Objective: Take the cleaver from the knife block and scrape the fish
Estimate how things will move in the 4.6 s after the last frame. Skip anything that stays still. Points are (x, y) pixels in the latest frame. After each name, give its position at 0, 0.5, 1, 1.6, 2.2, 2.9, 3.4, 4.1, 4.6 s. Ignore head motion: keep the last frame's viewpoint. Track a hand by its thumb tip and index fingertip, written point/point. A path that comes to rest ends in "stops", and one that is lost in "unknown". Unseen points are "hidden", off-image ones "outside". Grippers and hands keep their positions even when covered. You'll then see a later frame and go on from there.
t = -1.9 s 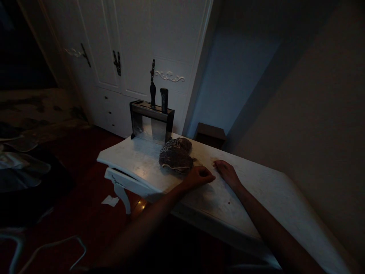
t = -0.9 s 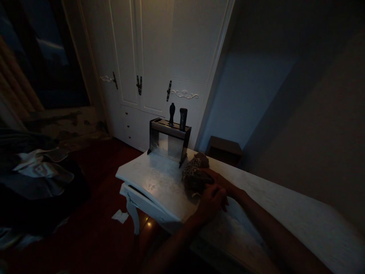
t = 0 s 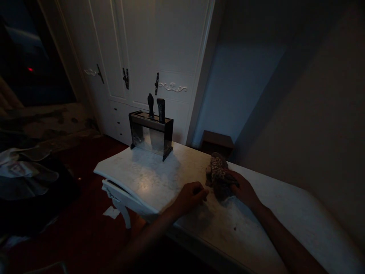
patterned brown cloth: (220, 176) (221, 176) (220, 176) (220, 176) (221, 176) (221, 176) (219, 178) (214, 181) (214, 182)
left hand: (209, 191)/(205, 197) (208, 196)/(208, 203) (204, 197)/(202, 203) (203, 195)/(201, 203) (203, 199)/(202, 207) (202, 199)/(201, 207) (189, 182)/(187, 190) (159, 111)/(153, 106) (163, 114)/(158, 110)
right hand: (232, 184)/(224, 171) (232, 184)/(225, 171) (232, 184)/(225, 171) (231, 184)/(225, 170) (233, 185)/(225, 171) (232, 185)/(225, 171) (230, 186)/(224, 172) (223, 187)/(218, 174) (223, 187)/(218, 174)

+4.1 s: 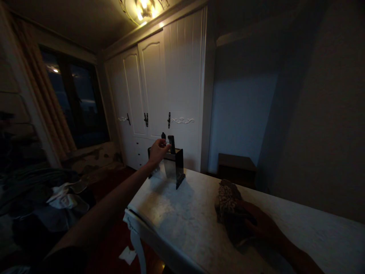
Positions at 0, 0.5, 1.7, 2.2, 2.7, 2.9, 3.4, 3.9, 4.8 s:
patterned brown cloth: (232, 212) (232, 212) (230, 209) (231, 210) (231, 215) (236, 221) (240, 220) (234, 217) (243, 225)
black-handled cleaver: (171, 158) (171, 159) (169, 140) (178, 140) (192, 139) (202, 150) (216, 175) (227, 188) (240, 190)
left hand: (171, 145)/(166, 141) (175, 146)/(170, 143) (172, 127)/(169, 125) unknown
right hand: (243, 219)/(235, 202) (243, 219)/(236, 203) (242, 219)/(235, 203) (242, 219)/(235, 203) (242, 204)/(238, 200) (239, 211)/(241, 205) (245, 203)/(247, 203) (248, 205)/(242, 201) (247, 204)/(247, 196)

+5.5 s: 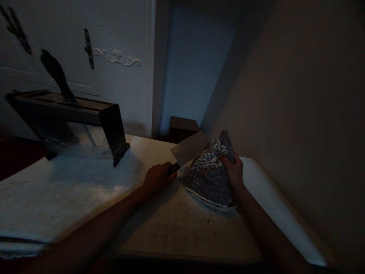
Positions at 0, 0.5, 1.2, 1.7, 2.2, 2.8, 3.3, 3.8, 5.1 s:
patterned brown cloth: (209, 176) (193, 188) (198, 183) (206, 182) (214, 180) (212, 186) (210, 189) (199, 207) (211, 179)
black-handled cleaver: (186, 151) (197, 151) (183, 160) (187, 160) (190, 160) (188, 160) (182, 151) (189, 150) (186, 155)
right hand: (220, 155)/(222, 153) (194, 171)/(186, 156) (198, 163)/(188, 150) (210, 161)/(205, 150) (223, 156)/(219, 146) (218, 158)/(212, 151) (211, 159)/(208, 154) (193, 164)/(191, 164) (225, 151)/(223, 152)

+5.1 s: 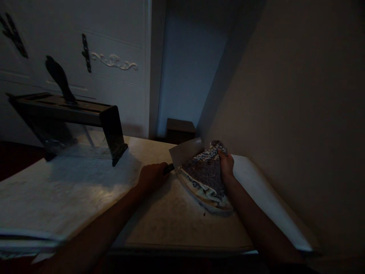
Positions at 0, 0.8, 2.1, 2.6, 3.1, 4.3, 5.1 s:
patterned brown cloth: (206, 177) (196, 187) (194, 186) (187, 193) (188, 188) (187, 201) (191, 188)
black-handled cleaver: (182, 154) (196, 150) (179, 151) (186, 147) (180, 150) (187, 144) (181, 152)
right hand: (220, 149)/(218, 151) (187, 165)/(183, 152) (197, 157)/(195, 151) (180, 161)/(179, 161) (188, 153)/(193, 155) (181, 165)/(175, 158) (201, 155)/(197, 149)

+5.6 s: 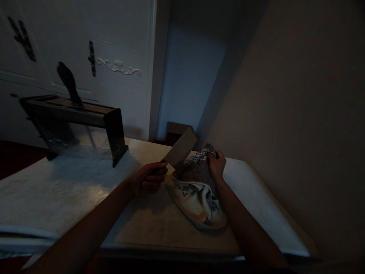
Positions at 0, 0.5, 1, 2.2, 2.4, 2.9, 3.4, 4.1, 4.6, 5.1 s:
patterned brown cloth: (198, 186) (188, 200) (189, 201) (195, 194) (194, 199) (203, 195) (202, 196) (198, 200) (192, 204) (185, 210)
black-handled cleaver: (179, 151) (175, 148) (180, 148) (180, 165) (178, 168) (184, 168) (185, 168) (183, 165) (184, 158) (183, 154)
left hand: (166, 165)/(159, 172) (168, 164)/(161, 173) (172, 170)/(163, 178) (169, 176)/(161, 180) (171, 179)/(158, 182) (171, 182)/(159, 184) (169, 180)/(155, 183) (169, 181)/(159, 184) (169, 179)/(160, 182) (170, 179)/(162, 182)
right hand: (210, 153)/(210, 149) (181, 166)/(179, 160) (179, 168)/(180, 164) (197, 158)/(198, 154) (189, 162)/(187, 157) (207, 154)/(204, 149) (207, 156)/(204, 157) (204, 157)/(203, 157) (198, 161)/(194, 157) unknown

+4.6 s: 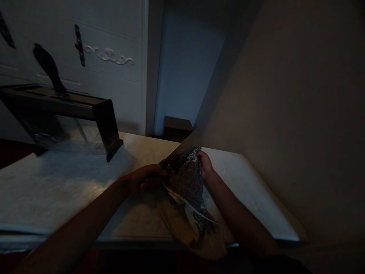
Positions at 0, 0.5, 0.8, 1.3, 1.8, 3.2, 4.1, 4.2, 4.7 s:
patterned brown cloth: (189, 196) (182, 203) (177, 208) (175, 204) (173, 204) (166, 205) stops
black-handled cleaver: (180, 151) (179, 148) (177, 144) (165, 132) (173, 137) (174, 136) (177, 141) stops
left hand: (165, 173)/(155, 176) (166, 173)/(158, 176) (165, 170)/(156, 174) (162, 159)/(154, 165) (168, 160)/(165, 166) (157, 148)/(157, 172) (161, 154)/(162, 172) (161, 155)/(163, 171) (162, 157)/(161, 174)

